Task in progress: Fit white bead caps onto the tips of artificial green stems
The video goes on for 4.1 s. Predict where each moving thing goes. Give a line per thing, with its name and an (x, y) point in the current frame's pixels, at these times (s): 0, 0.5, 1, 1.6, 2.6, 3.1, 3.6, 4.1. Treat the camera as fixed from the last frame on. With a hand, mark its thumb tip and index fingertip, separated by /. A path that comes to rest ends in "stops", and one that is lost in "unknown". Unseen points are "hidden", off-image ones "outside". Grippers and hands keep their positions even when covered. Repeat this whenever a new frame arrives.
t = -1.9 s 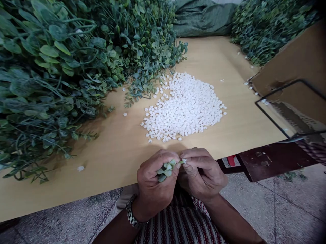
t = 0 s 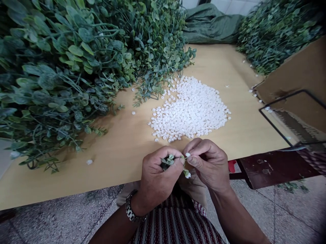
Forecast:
green leafy plastic sprig: (171, 163) (170, 163) (172, 164) (171, 165) (172, 164) (178, 164) (182, 159) (179, 160)
white bead cap: (188, 176) (188, 177) (187, 177) (187, 180) (187, 177) (186, 176) (191, 169) (192, 167)
left hand: (180, 158)/(183, 164) (178, 159)/(182, 168) (178, 161)/(182, 168) (178, 161)/(180, 171) (177, 159)/(182, 167) (175, 159)/(178, 164) (183, 156)/(190, 159) (179, 157)/(184, 160)
right hand: (187, 158)/(192, 157) (185, 159)/(189, 160) (186, 161)/(188, 161) (185, 161)/(188, 161) (185, 162)/(184, 161) (186, 161)/(186, 161) (196, 137)/(191, 139) (200, 137)/(199, 138)

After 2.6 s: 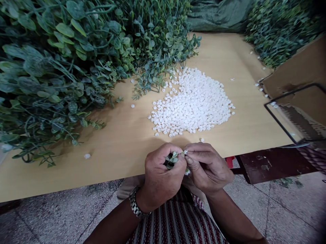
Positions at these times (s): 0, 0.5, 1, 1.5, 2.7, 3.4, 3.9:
green leafy plastic sprig: (173, 159) (179, 159) (183, 154) (180, 155) (190, 167) (193, 176) (191, 174)
white bead cap: (188, 172) (187, 171) (192, 164) (194, 163) (205, 176) (208, 191) (203, 186)
white bead cap: (185, 152) (186, 151) (192, 146) (191, 146) hidden hidden hidden
white bead cap: hidden hidden hidden (200, 128) (192, 152) stops
left hand: (178, 154)/(183, 162) (176, 154)/(180, 159) (184, 152)/(191, 154) (180, 152)/(185, 155) (186, 154)/(186, 156) (194, 158)/(197, 167) (191, 158)/(191, 171)
right hand: (186, 157)/(185, 157) (187, 157)/(188, 157) (198, 132)/(193, 133) (203, 132)/(201, 133) (194, 154)/(196, 156) (198, 153)/(199, 154) (196, 154)/(198, 156)

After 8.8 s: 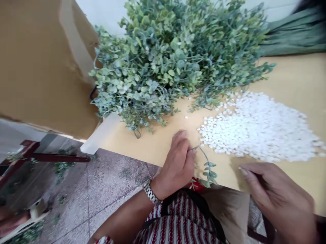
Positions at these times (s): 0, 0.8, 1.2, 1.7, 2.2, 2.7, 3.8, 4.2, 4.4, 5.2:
green leafy plastic sprig: (208, 171) (267, 199) (271, 216) (248, 221) (244, 202) (241, 202) (221, 190) (219, 187) (218, 187) (233, 202)
white bead cap: (240, 168) (291, 201) (287, 229) (278, 216) (259, 207) (259, 198) (243, 200) (241, 198) (239, 196) (218, 170)
left hand: (193, 150)/(194, 157) (265, 179)/(255, 168) (255, 205)/(275, 213) (231, 184)/(251, 185) (242, 196)/(249, 202) (240, 194)/(247, 197) (226, 191)/(234, 203) (226, 189)/(232, 201) (225, 188)/(232, 200) (221, 174)/(217, 173)
right hand: (245, 174)/(243, 171) (291, 202)/(294, 206) (293, 228)/(287, 232) (283, 214)/(276, 215) (266, 208)/(261, 208) (262, 197)/(258, 197) (244, 199)/(242, 198) (241, 197)/(241, 197) (239, 195)/(240, 195) (258, 211)/(248, 188)

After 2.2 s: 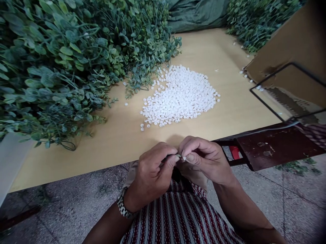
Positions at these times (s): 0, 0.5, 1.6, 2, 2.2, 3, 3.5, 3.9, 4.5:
green leafy plastic sprig: (177, 160) (176, 161) (164, 160) (162, 159) (162, 159) (166, 167) (169, 161) (146, 158) (133, 156)
white bead cap: (184, 159) (184, 152) (177, 159) (176, 158) (175, 157) (145, 148) (166, 159) (133, 153) (123, 144)
left hand: (176, 157)/(179, 158) (175, 156)/(178, 155) (168, 159)/(172, 166) (167, 157)/(171, 165) (167, 157)/(171, 164) (148, 149)/(145, 151) (175, 170)/(172, 163) (145, 156)/(144, 159) (129, 148)/(131, 148)
right hand: (187, 157)/(185, 159) (184, 150)/(184, 151) (177, 158)/(176, 158) (176, 158)/(176, 158) (176, 156)/(176, 156) (186, 161)/(179, 148) (174, 166)/(173, 156) (163, 163)/(163, 164) (141, 129)/(142, 134)

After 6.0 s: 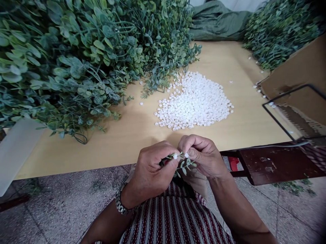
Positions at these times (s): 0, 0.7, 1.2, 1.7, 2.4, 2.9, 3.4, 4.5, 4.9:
green leafy plastic sprig: (181, 164) (180, 162) (180, 163) (179, 163) (174, 158) (177, 161) (154, 155) (166, 159) (170, 160)
white bead cap: (175, 157) (174, 156) (174, 156) (172, 156) (163, 147) (167, 153) (141, 157) (159, 161) (164, 162)
white bead cap: (186, 155) (187, 153) (184, 155) (181, 156) (174, 148) (176, 156) hidden hidden hidden
left hand: (178, 158)/(182, 166) (176, 157)/(180, 167) (175, 156)/(180, 167) (175, 155)/(178, 165) (171, 150)/(172, 154) (177, 170)/(179, 145) (161, 151)/(160, 157) (173, 155)/(181, 158) (177, 156)/(184, 164)
right hand: (187, 153)/(186, 156) (185, 151)/(185, 154) (184, 152)/(184, 155) (181, 151)/(182, 155) (194, 150)/(187, 145) (190, 154)/(192, 157) (169, 146)/(167, 149) (183, 150)/(182, 151) (187, 151)/(186, 153)

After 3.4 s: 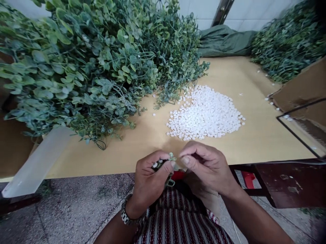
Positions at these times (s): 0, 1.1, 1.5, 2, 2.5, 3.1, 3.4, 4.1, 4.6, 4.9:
green leafy plastic sprig: (168, 163) (179, 168) (184, 170) (182, 171) (181, 168) (182, 168) (182, 167) (186, 177) (198, 184) (200, 187)
white bead cap: (155, 165) (173, 170) (178, 171) (176, 171) (175, 169) (177, 168) (176, 167) (178, 178) (190, 185) (196, 189)
white bead cap: hidden (197, 162) (201, 164) (198, 166) (198, 164) (197, 165) (197, 164) (202, 177) (213, 182) (216, 180)
left hand: (174, 160)/(174, 166) (186, 165)/(195, 168) (190, 166)/(198, 175) (187, 168)/(194, 175) (187, 165)/(192, 175) (188, 165)/(193, 174) (189, 164)/(194, 172) (198, 180)/(202, 189) (207, 183)/(213, 189) (207, 181)/(214, 187)
right hand: (182, 156)/(180, 158) (196, 160)/(195, 161) (200, 162)/(199, 163) (197, 164)/(196, 165) (198, 163)/(198, 164) (197, 163)/(196, 164) (197, 162)/(196, 165) (210, 155)/(204, 153) (221, 187)/(216, 177) (215, 186)/(218, 181)

